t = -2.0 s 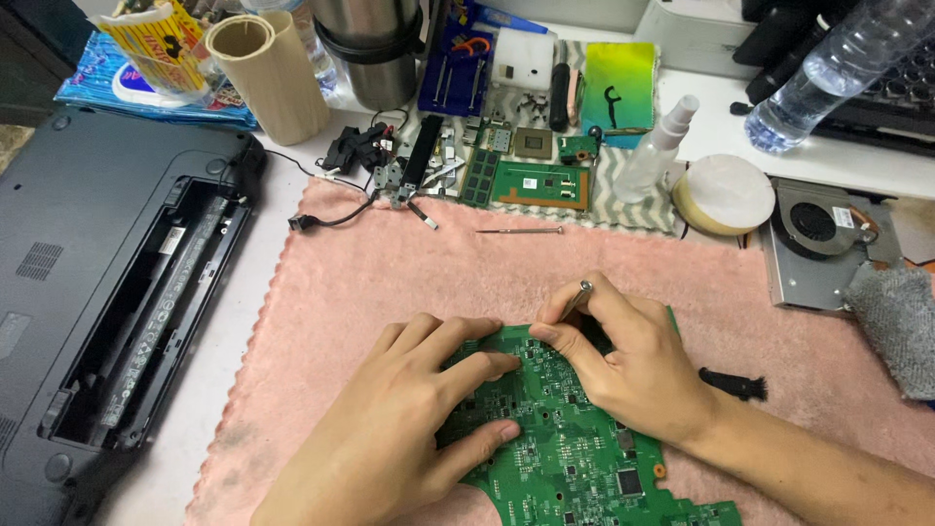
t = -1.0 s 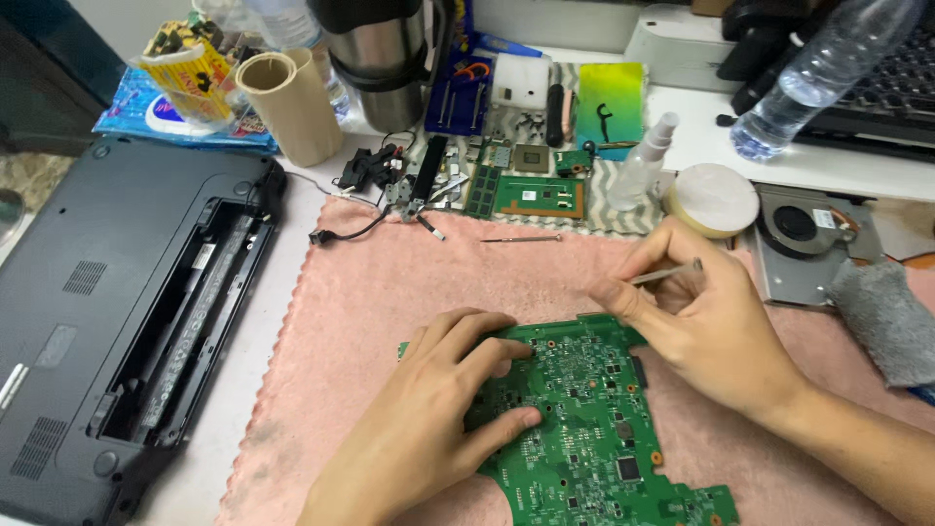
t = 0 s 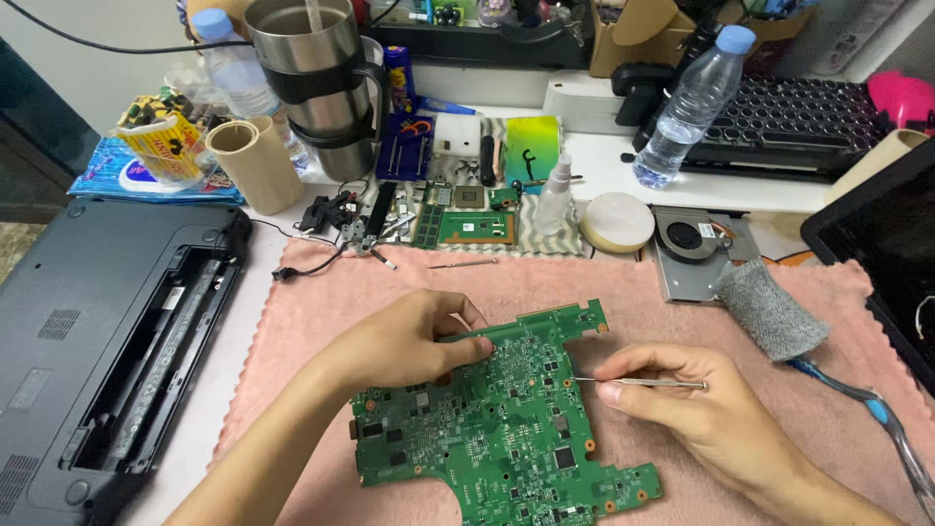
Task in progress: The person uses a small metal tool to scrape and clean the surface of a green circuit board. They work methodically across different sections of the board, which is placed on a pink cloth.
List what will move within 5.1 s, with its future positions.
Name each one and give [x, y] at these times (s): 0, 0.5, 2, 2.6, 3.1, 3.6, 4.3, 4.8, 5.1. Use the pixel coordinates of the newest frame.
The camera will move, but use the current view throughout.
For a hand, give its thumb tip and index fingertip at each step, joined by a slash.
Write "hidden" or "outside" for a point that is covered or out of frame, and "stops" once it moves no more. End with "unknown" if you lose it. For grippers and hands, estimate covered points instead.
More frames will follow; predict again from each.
green laptop motherboard: [500, 427] [502, 440] [492, 392] [491, 394] [492, 396] stops
small silver precision screwdriver: [643, 381] [647, 395] [574, 376] [578, 380] [573, 379] stops
left hand: [490, 348]/[476, 350] [508, 364]/[517, 355] [494, 347]/[498, 352] [497, 351]/[500, 349] stops
right hand: [606, 395]/[596, 379] [607, 409]/[606, 404] [538, 384]/[546, 376] [543, 389]/[544, 392] [540, 390]/[538, 388] [536, 391]/[528, 380] stops

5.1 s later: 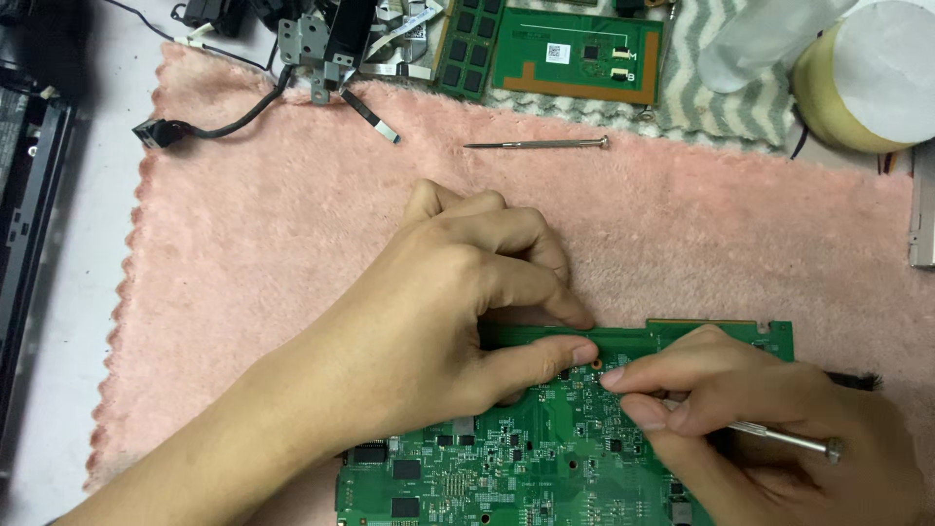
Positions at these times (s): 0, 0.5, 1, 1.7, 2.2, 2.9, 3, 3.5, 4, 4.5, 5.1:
green laptop motherboard: [570, 459] [572, 459] [575, 458] [588, 455] [587, 453] [586, 454] [587, 454] [585, 454] [584, 453] [584, 453] [576, 456]
small silver precision screwdriver: [728, 424] [721, 424] [713, 425] [761, 401] [739, 420] [735, 419] [735, 420] [734, 423] [720, 424] [725, 425] [715, 425]
left hand: [595, 366]/[591, 341] [594, 350]/[584, 342] [593, 346]/[586, 342] [606, 351]/[600, 340] [609, 371]/[597, 337] stops
right hand: [646, 412]/[647, 409] [654, 427]/[647, 403] [649, 430]/[646, 405] [669, 391]/[700, 391] [654, 412]/[665, 416] [647, 404]/[656, 400] [652, 412]/[651, 401] [646, 416]/[661, 412] [645, 418]/[642, 411] [637, 414]/[637, 411] [629, 415]/[654, 429]

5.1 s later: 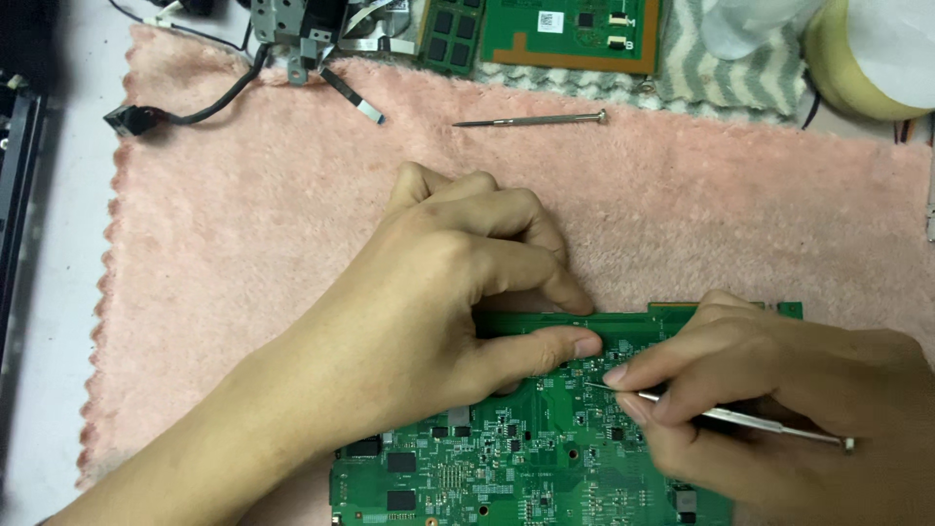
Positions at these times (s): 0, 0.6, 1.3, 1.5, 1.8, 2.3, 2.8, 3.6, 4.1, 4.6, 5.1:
small silver precision screwdriver: [719, 413] [703, 414] [705, 418] [705, 419] [706, 421] [709, 421] [712, 415] [736, 413] [744, 414] [742, 399] [743, 403]
right hand: [629, 404]/[655, 418] [608, 393]/[642, 412] [607, 388]/[632, 410] [607, 390]/[636, 412] [604, 393]/[646, 429] [609, 391]/[649, 431] [615, 389]/[648, 420] [633, 392]/[668, 425] [647, 410]/[675, 418] [642, 395]/[669, 393] [652, 400]/[671, 398]

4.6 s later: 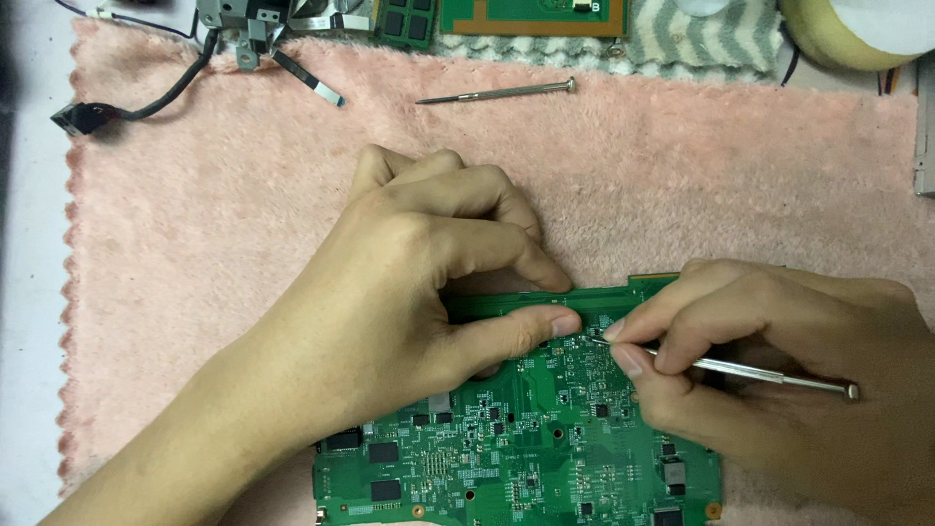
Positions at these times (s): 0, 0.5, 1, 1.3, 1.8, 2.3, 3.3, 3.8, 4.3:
small silver precision screwdriver: [723, 367] [724, 370] [724, 379] [716, 383] [708, 397] [706, 400] [717, 405] [724, 408] [731, 410]
right hand: [623, 369]/[649, 366] [634, 374]/[651, 370] [626, 384]/[654, 387] [623, 384]/[649, 394] [621, 401]/[644, 417] [617, 403]/[651, 421] [617, 412]/[650, 428] unknown

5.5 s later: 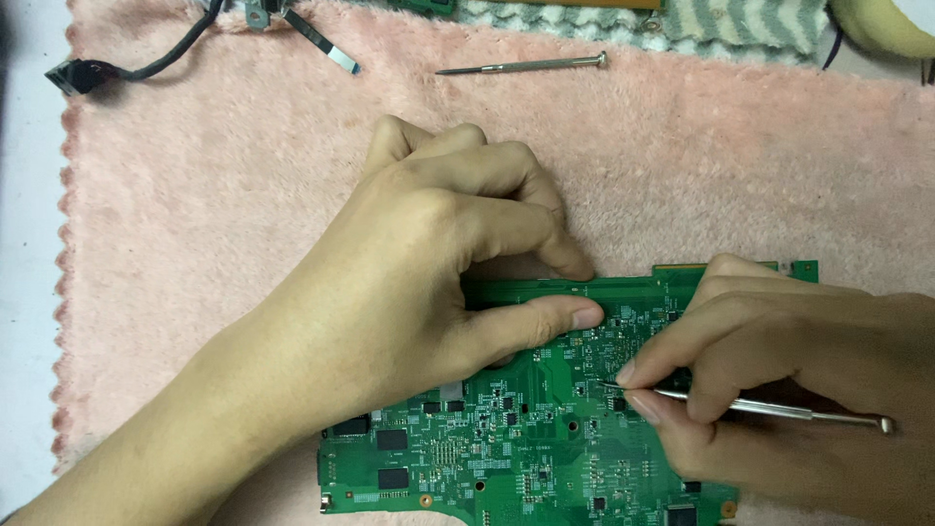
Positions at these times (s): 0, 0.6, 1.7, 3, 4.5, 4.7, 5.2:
small silver precision screwdriver: [747, 406] [781, 422] [765, 417] [760, 403] [732, 426] [734, 425] [726, 424]
right hand: [629, 398]/[682, 422] [698, 428]/[704, 424] [671, 418]/[700, 431] [667, 406]/[683, 401] [631, 405]/[699, 439] [631, 404]/[704, 444] [629, 407]/[683, 437]

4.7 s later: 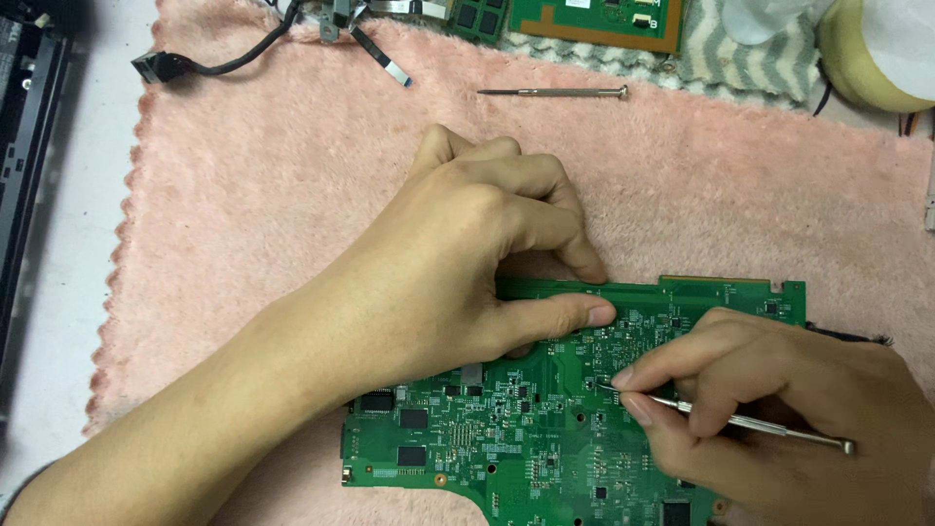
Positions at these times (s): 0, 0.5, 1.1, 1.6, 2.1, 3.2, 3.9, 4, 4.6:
small silver precision screwdriver: [728, 418] [721, 417] [708, 430] [706, 427] [712, 431] [775, 423] [729, 415] [734, 431] [705, 431]
left hand: [614, 328]/[595, 298] [609, 327]/[594, 301] [608, 331]/[588, 303] [605, 331]/[588, 302] [606, 331]/[589, 303] [613, 307]/[589, 298] [613, 294]/[596, 295] stops
right hand: [635, 399]/[701, 433] [633, 402]/[683, 427] [632, 405]/[662, 448] [619, 410]/[661, 440] [620, 414]/[657, 433] [666, 416]/[695, 400] [685, 397]/[624, 389] [676, 405]/[616, 403] [642, 422]/[638, 422]

